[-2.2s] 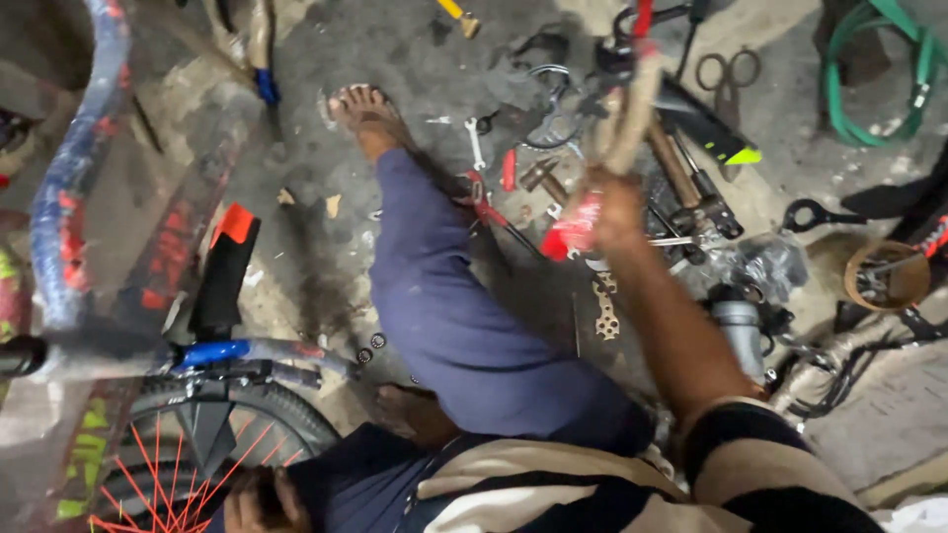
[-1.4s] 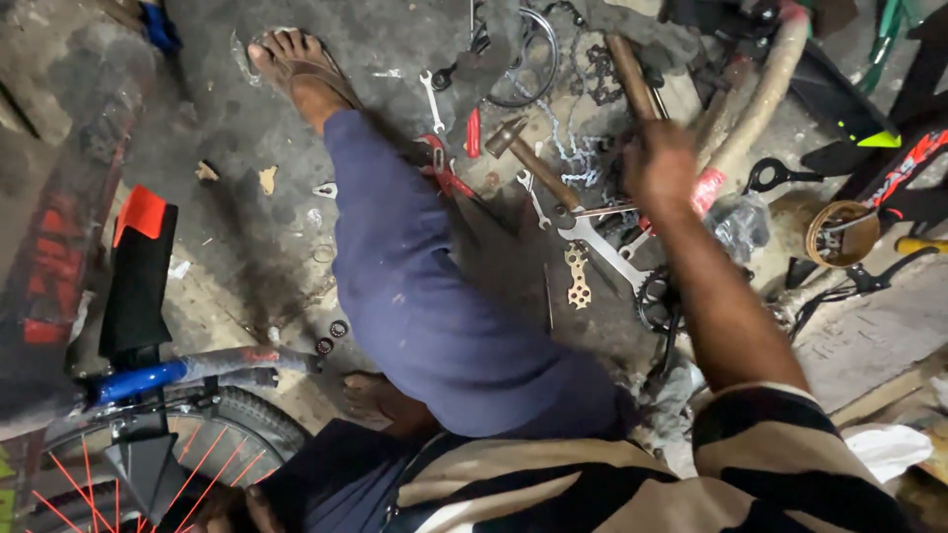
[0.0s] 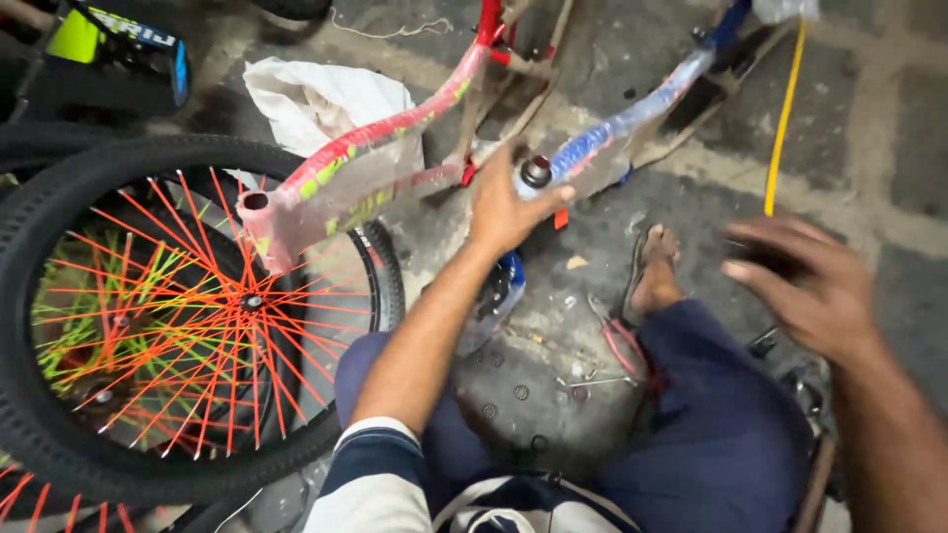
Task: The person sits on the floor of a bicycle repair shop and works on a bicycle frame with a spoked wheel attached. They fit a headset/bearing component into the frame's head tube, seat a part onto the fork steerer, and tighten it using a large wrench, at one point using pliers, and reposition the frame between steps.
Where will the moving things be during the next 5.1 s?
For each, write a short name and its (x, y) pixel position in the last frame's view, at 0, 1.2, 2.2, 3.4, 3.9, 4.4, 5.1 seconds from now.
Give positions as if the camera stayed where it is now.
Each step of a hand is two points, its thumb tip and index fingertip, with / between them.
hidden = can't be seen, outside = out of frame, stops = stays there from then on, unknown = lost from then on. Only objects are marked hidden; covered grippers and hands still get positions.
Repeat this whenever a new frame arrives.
blue plastic-wrapped bicycle frame: (630, 123) (649, 92) stops
black headset locknut: (748, 249) (541, 170) stops
left hand: (566, 194)/(520, 146) (564, 188)/(541, 162) stops
right hand: (729, 273)/(735, 239) (553, 182)/(540, 152) (549, 180)/(540, 153) (536, 174)/(548, 158) (543, 180)/(548, 151) (550, 182)/(534, 159) (546, 183)/(530, 155)

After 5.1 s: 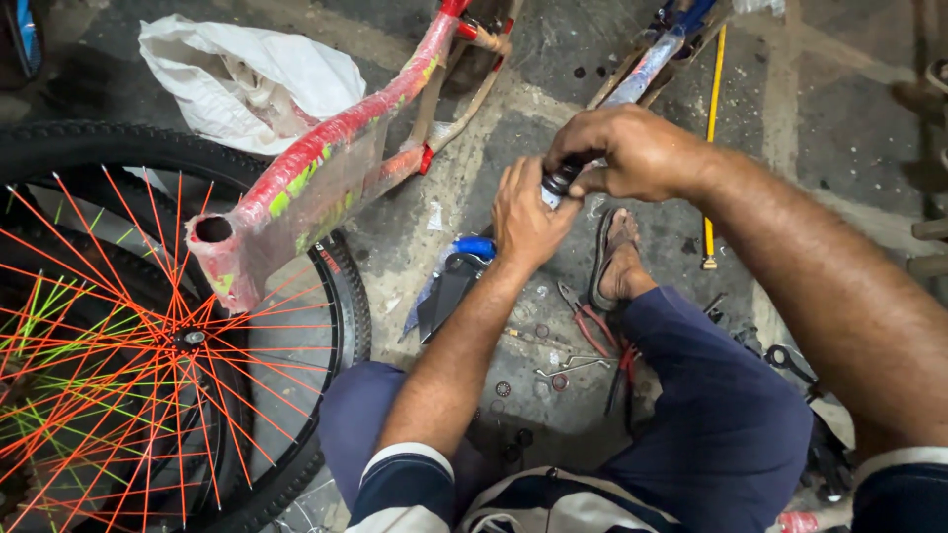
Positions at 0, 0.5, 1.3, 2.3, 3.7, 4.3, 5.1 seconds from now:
blue fork with black mudguard: (471, 247) (471, 247) (471, 247) (471, 247) (471, 247) (471, 247) (506, 271)
right hand: (572, 188)/(551, 155) (570, 184)/(554, 156) (575, 187)/(554, 156) (559, 174)/(570, 154) (561, 182)/(554, 158) (568, 179)/(560, 157) (573, 177)/(555, 146)

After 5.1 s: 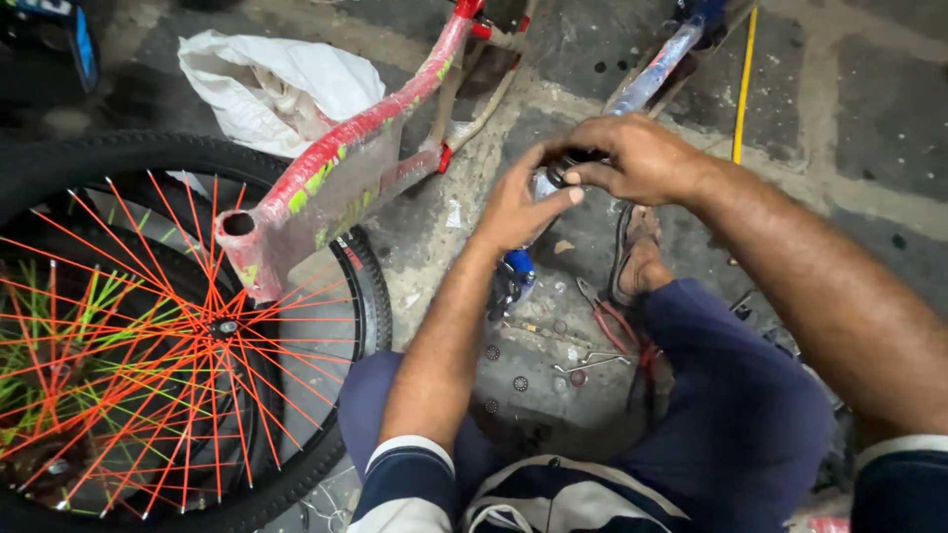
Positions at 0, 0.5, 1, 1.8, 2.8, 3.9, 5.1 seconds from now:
blue fork with black mudguard: (515, 264) (511, 256) (485, 251) (509, 256) (518, 261) (521, 267) (481, 242)
left hand: (579, 195)/(561, 142) (571, 163)/(576, 143) (586, 166)/(570, 142) (578, 171)/(581, 135) (579, 167)/(569, 147) (586, 178)/(568, 131) (576, 190)/(547, 158)
right hand: (579, 169)/(561, 139) (574, 141)/(561, 126) unknown

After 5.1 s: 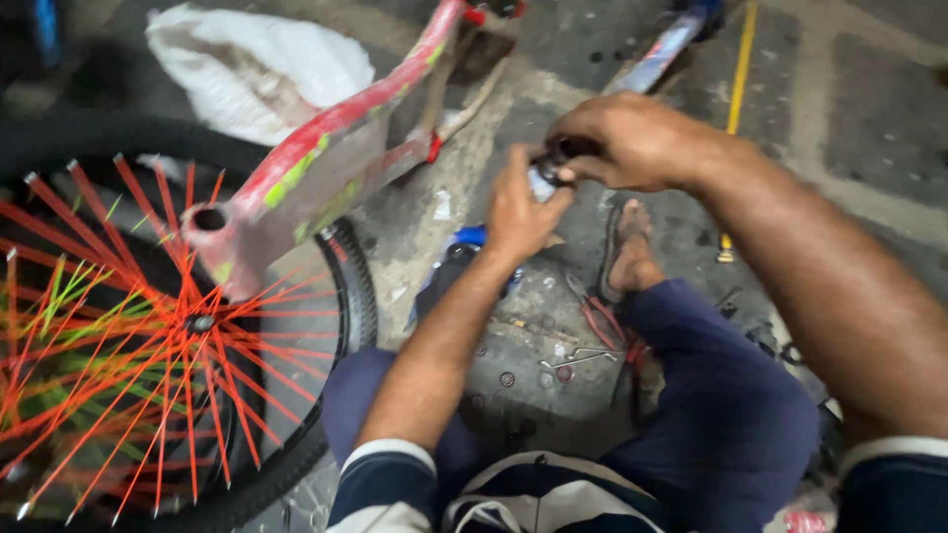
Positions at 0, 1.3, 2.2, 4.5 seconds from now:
blue plastic-wrapped bicycle frame: (646, 74) (645, 76) (639, 84) (601, 133)
blue fork with black mudguard: (471, 238) (471, 238) (471, 238) (495, 279)

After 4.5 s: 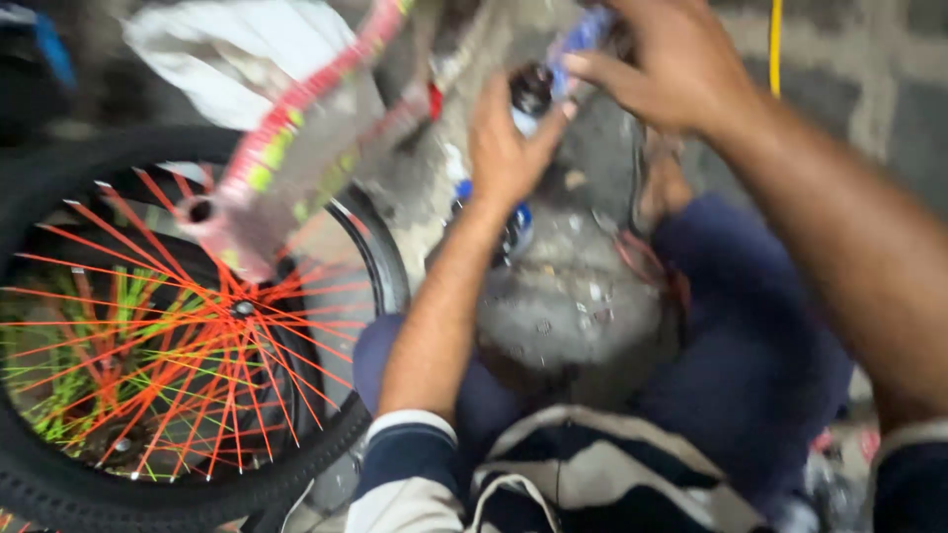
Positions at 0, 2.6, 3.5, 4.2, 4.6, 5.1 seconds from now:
blue plastic-wrapped bicycle frame: (585, 37) (486, 79) (646, 0) outside outside outside
blue fork with black mudguard: (496, 219) (489, 192) stops
black headset locknut: (532, 81) (532, 81) (532, 81) (532, 81) (532, 81) (551, 84)
large silver open-ended wrench: hidden (747, 424) hidden (901, 92) (618, 22) outside
left hand: (561, 111)/(523, 75) (466, 91)/(435, 77) (549, 67)/(518, 63) (562, 92)/(537, 91) (575, 102)/(549, 85) (580, 98)/(554, 82)

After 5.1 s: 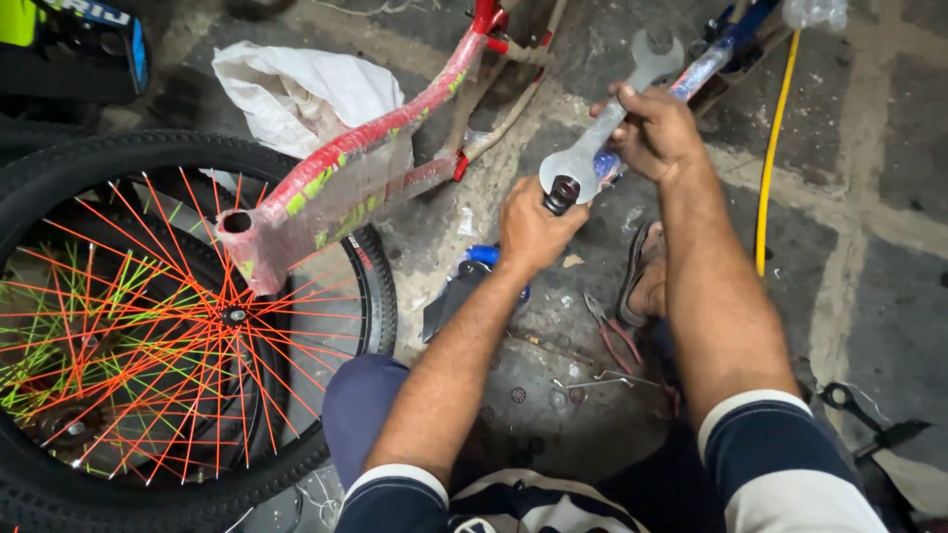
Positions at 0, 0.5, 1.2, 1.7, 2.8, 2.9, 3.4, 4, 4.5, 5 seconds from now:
blue plastic-wrapped bicycle frame: (689, 86) (652, 119) (650, 107) (676, 108) (640, 119) (643, 123) (647, 119) (698, 68) (652, 122) (643, 120)
large silver open-ended wrench: (610, 121) (634, 294) (644, 187) (560, 169) (643, 250) (557, 286) (670, 183) (636, 121) (408, 106) (647, 285)
left hand: (586, 203)/(566, 183) (578, 204)/(560, 183) (584, 195)/(559, 179) (597, 208)/(572, 200) (580, 199)/(561, 177) (578, 210)/(546, 180) (587, 202)/(562, 184) (591, 204)/(566, 188) (580, 207)/(572, 194) (580, 202)/(563, 182)
right hand: (626, 80)/(611, 81) (612, 265)/(627, 249) (708, 157)/(695, 151) (513, 76)/(509, 54) (684, 266)/(666, 249) (528, 275)/(536, 247) (731, 139)/(712, 137) (642, 44)/(640, 44) (461, 142)/(467, 116) (664, 291)/(656, 282)

